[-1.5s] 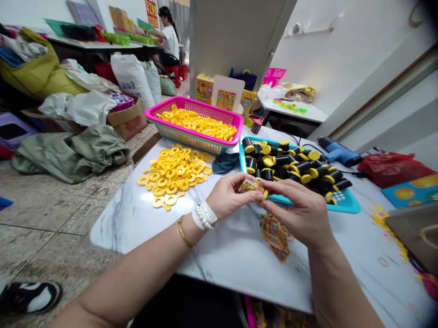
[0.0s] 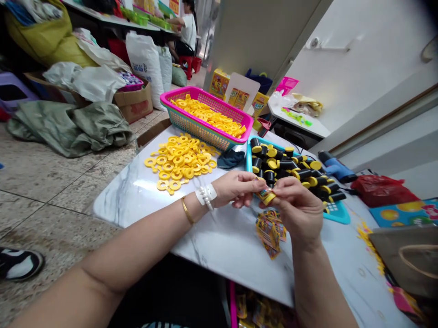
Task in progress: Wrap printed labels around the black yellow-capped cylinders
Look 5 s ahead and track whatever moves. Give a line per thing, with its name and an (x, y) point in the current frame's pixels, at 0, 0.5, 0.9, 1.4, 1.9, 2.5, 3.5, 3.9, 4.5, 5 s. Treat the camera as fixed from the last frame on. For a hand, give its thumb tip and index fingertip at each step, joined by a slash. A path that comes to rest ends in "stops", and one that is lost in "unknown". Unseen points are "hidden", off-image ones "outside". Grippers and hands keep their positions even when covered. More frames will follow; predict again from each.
black cylinder with yellow cap: (266, 195) (259, 187) (264, 184) (263, 181) (264, 179) (264, 180) (280, 251) hidden hidden hidden
printed yellow label sleeve: (264, 193) (258, 185) (261, 181) (260, 179) (260, 177) (262, 178) (279, 248) hidden hidden hidden
left hand: (274, 182)/(264, 194) (265, 171)/(255, 186) (278, 187)/(269, 180) (273, 191)/(267, 179) (266, 181)/(259, 174) (265, 175)/(256, 177) (299, 244)/(277, 251) (285, 248)/(276, 248) (264, 233)/(260, 233) (257, 220)/(255, 223)
right hand: (272, 199)/(275, 194) (259, 195)/(265, 182) (271, 183)/(267, 182) (270, 183)/(264, 177) (267, 187)/(273, 173) (265, 189)/(270, 176) (288, 262)/(291, 256) (326, 277)/(317, 266) (262, 170)/(267, 177) (308, 213)/(304, 216)

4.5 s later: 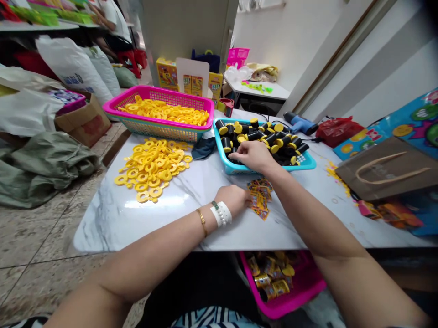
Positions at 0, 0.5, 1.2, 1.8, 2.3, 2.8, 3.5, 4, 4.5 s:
printed yellow label sleeve: hidden hidden (238, 227) (216, 243) (211, 228) (214, 183) (208, 168) (218, 172) (218, 170)
black cylinder with yellow cap: hidden hidden hidden hidden hidden hidden (241, 178) (230, 183) (228, 183)
left hand: (251, 204)/(249, 206) (243, 196)/(242, 199) (236, 229)/(231, 234) (196, 249)/(201, 256) (207, 229)/(204, 234) (213, 173)/(207, 183) (205, 158)/(202, 170) (207, 159)/(205, 168) (213, 167)/(211, 168)
right hand: (232, 150)/(239, 155) (274, 174)/(274, 177) (239, 231)/(233, 232) (221, 238)/(221, 255) (216, 236)/(220, 249) (225, 155)/(220, 143) (228, 160)/(231, 176) (218, 173)/(220, 184) (216, 172)/(221, 185)

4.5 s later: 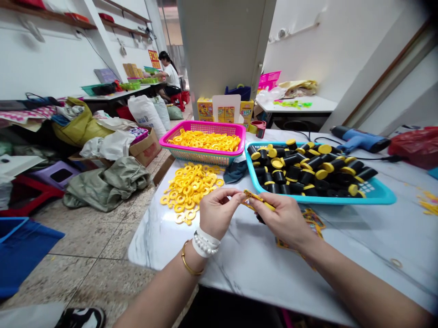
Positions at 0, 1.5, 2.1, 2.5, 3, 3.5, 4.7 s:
printed yellow label sleeve: (252, 198) (244, 195) (244, 193) (249, 198) (241, 199) (244, 200) (251, 205)
black cylinder with yellow cap: (263, 212) (263, 193) (262, 193) (264, 199) (252, 201) (250, 203) (255, 209)
left hand: (246, 194)/(244, 195) (243, 194)/(239, 196) (243, 192)/(241, 193) (246, 195)/(244, 200) (251, 201)/(251, 194) (251, 198)/(251, 194) (247, 190)/(247, 202)
right hand: (250, 200)/(255, 214) (263, 196)/(259, 184) (261, 198)/(259, 185) (260, 204)/(263, 197) (256, 211)/(251, 193) (260, 209)/(254, 202) (259, 213)/(256, 201)

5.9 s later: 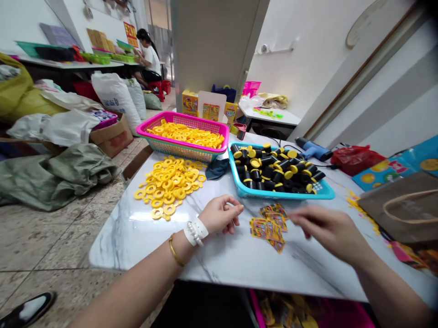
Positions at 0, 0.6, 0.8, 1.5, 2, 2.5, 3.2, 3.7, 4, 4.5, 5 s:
black cylinder with yellow cap: hidden (270, 181) (283, 211) (255, 251) (255, 251) (255, 251) (255, 251) (253, 224) (251, 199) (251, 203) (235, 213)
printed yellow label sleeve: hidden hidden (262, 223) (254, 206) (248, 205) (255, 194) (233, 192) (236, 199) (234, 196) stops
left hand: (250, 205)/(240, 209) (260, 233)/(258, 228) (255, 223)/(254, 225) (245, 202)/(249, 203) (246, 201)/(241, 207) (239, 192)/(239, 204) (235, 188)/(229, 193) (237, 195)/(237, 197) (234, 193)/(234, 195) (245, 196)/(241, 201) (233, 184)/(233, 197)
right hand: (291, 217)/(286, 218) (267, 180)/(269, 174) (283, 212)/(275, 201) (260, 198)/(258, 214) (245, 197)/(243, 195) (259, 182)/(258, 197) (253, 220)/(247, 208) (253, 231)/(241, 214) (248, 202)/(244, 183) (240, 204)/(239, 194) (227, 217)/(233, 187)

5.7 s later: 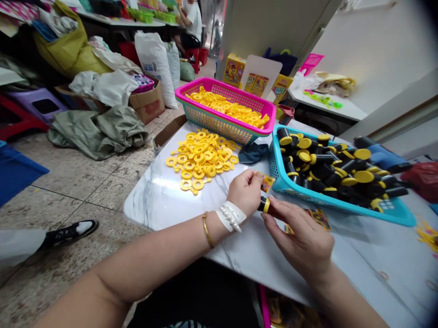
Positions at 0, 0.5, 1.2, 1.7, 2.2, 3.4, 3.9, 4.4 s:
black cylinder with yellow cap: (262, 204) (267, 209) (267, 204) (256, 196) (264, 205) (288, 199) (309, 192) (306, 193)
printed yellow label sleeve: (266, 182) (271, 183) (267, 184) (264, 180) (275, 190) (266, 181) (277, 186) (280, 187)
left hand: (263, 173)/(264, 187) (269, 179)/(269, 187) (269, 177)/(266, 186) (267, 174)/(263, 181) (275, 184)/(271, 190) (268, 175)/(263, 178) (278, 177)/(269, 182) (285, 178)/(276, 186)
right hand: (268, 218)/(266, 201) (269, 213)/(267, 205) (271, 213)/(269, 196) (276, 229)/(272, 240) (301, 263)/(287, 235) (282, 206)/(281, 191) (307, 192)/(299, 182) (299, 197)/(302, 188)

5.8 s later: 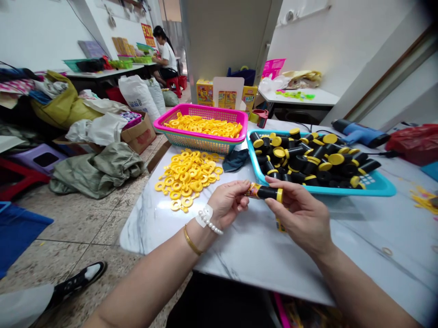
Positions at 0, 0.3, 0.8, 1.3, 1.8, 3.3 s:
black cylinder with yellow cap: (270, 193) (282, 192) (260, 198) (263, 194) (265, 193) (262, 211)
printed yellow label sleeve: (254, 190) (265, 186) (251, 194) (256, 188) (259, 191) (258, 208)
left hand: (254, 181)/(251, 188) (254, 178)/(253, 184) (270, 196)/(264, 196) (270, 193)/(260, 188) (269, 198)/(267, 186) (266, 188)/(255, 203)
right hand: (267, 201)/(270, 186) (274, 199)/(281, 184) (259, 208)/(258, 185) (267, 204)/(267, 191) (272, 202)/(270, 187) (266, 208)/(263, 195)

